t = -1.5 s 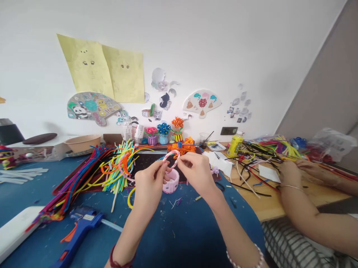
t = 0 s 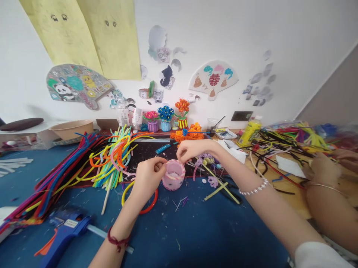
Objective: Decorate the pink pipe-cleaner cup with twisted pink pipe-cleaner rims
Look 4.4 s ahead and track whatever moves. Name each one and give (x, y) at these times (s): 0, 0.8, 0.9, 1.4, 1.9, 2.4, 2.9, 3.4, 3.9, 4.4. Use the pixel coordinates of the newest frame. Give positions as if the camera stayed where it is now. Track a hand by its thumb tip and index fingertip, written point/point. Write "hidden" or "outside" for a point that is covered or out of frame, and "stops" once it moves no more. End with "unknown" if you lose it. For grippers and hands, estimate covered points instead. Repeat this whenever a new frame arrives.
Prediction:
left hand: (166, 166)/(169, 167) (164, 166)/(168, 168) (164, 166)/(168, 167) (173, 179)/(170, 164) (176, 176)/(172, 164) (173, 174)/(171, 164) (172, 174)/(171, 165) (172, 172)/(172, 163) (174, 160)/(172, 157) (172, 161)/(172, 154)

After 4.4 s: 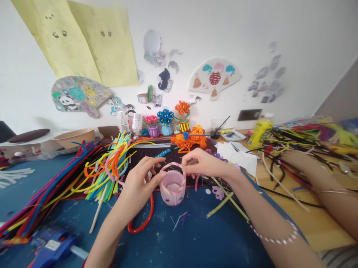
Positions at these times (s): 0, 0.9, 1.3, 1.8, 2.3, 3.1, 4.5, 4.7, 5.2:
twisted pink pipe cleaner: (172, 164) (151, 189) (149, 189) (148, 221) (149, 223) (148, 189) (162, 170) (161, 176) (154, 143)
left hand: (166, 171)/(167, 162) (122, 165)/(120, 169) (128, 165)/(126, 172) (161, 175)/(161, 174) (159, 178)/(162, 181) (142, 166)/(143, 171) (145, 164)/(152, 171) (145, 164)/(154, 171) (139, 133)/(151, 145)
right hand: (184, 172)/(186, 175) (172, 158)/(172, 155) (168, 167)/(163, 174) (170, 173)/(167, 174) (170, 175)/(172, 178) (181, 153)/(168, 165) (181, 157)/(171, 165) (179, 163)/(171, 170) (165, 139)/(159, 143)

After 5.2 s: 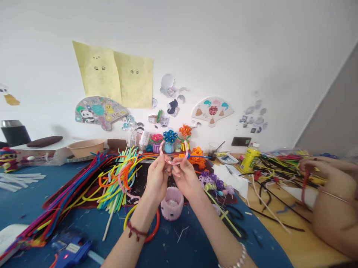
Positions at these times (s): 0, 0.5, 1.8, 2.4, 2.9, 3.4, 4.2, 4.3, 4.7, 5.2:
twisted pink pipe cleaner: (174, 162) (168, 172) (167, 168) (165, 160) (165, 160) (163, 157) (162, 159) (164, 159) (169, 157) (167, 156)
left hand: (166, 155)/(170, 164) (161, 161)/(167, 174) (167, 164)/(171, 172) (177, 169)/(177, 170) (173, 166)/(174, 168) (166, 163)/(170, 172) (165, 162)/(168, 173) (166, 163)/(169, 172) (172, 166)/(172, 175) (168, 164)/(170, 174)
right hand: (184, 161)/(176, 163) (175, 171)/(172, 172) (179, 166)/(178, 168) (183, 166)/(181, 167) (180, 164)/(178, 165) (180, 168)/(176, 171) (179, 174)/(173, 175) (179, 174)/(174, 174) (181, 175)/(178, 178) (182, 170)/(176, 172)

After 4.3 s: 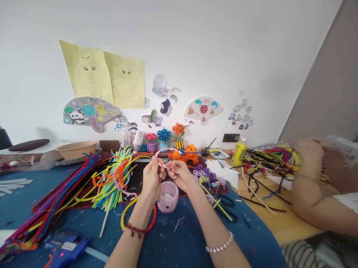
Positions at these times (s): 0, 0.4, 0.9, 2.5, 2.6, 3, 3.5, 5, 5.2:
twisted pink pipe cleaner: (158, 153) (162, 151) (160, 150) (164, 151) (164, 154) (165, 146) (168, 144) (168, 148) (170, 149)
right hand: (173, 165)/(168, 167) (175, 166)/(172, 170) (176, 162)/(170, 165) (176, 168)/(177, 174) (177, 167)/(179, 173) (175, 166)/(174, 166) (169, 164)/(172, 165) stops

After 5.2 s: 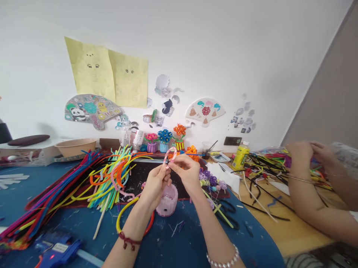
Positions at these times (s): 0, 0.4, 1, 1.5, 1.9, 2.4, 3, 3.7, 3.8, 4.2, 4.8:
twisted pink pipe cleaner: (171, 150) (171, 150) (166, 155) (167, 157) (167, 159) (170, 163) (177, 163) (179, 168) (180, 167) (177, 168) (177, 168)
left hand: (172, 164)/(170, 171) (172, 165)/(170, 170) (159, 162)/(159, 170) (160, 162)/(160, 172) (161, 163)/(160, 172) (161, 165)/(159, 174) (171, 167)/(169, 177) stops
right hand: (170, 164)/(171, 164) (169, 164)/(170, 166) (179, 157)/(173, 161) (178, 160)/(173, 167) (179, 159)/(176, 169) (179, 162)/(177, 173) (178, 163)/(174, 152) (184, 158)/(176, 162) (185, 158)/(174, 160) (182, 162)/(171, 161) (172, 173)/(168, 159)

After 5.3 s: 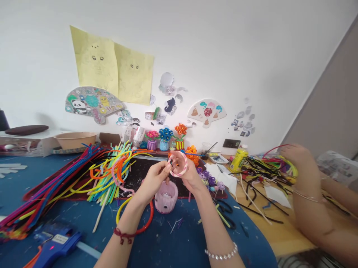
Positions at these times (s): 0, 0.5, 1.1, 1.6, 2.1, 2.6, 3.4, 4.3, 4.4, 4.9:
twisted pink pipe cleaner: (177, 164) (178, 166) (177, 175) (175, 172) (168, 158) (171, 159) (177, 161) (172, 168) (172, 168) (171, 171)
left hand: (174, 164)/(170, 176) (174, 168)/(171, 178) (170, 171)/(170, 177) (170, 168)/(168, 177) (162, 160)/(160, 168) (166, 164)/(161, 172) (171, 164)/(169, 174) (164, 167)/(161, 176) stops
right hand: (172, 171)/(172, 153) (180, 165)/(172, 161) (187, 184)/(166, 172) (175, 187)/(164, 159) (180, 160)/(175, 159) (181, 159)/(178, 160) (175, 164)/(175, 153) (180, 159)/(177, 164) stops

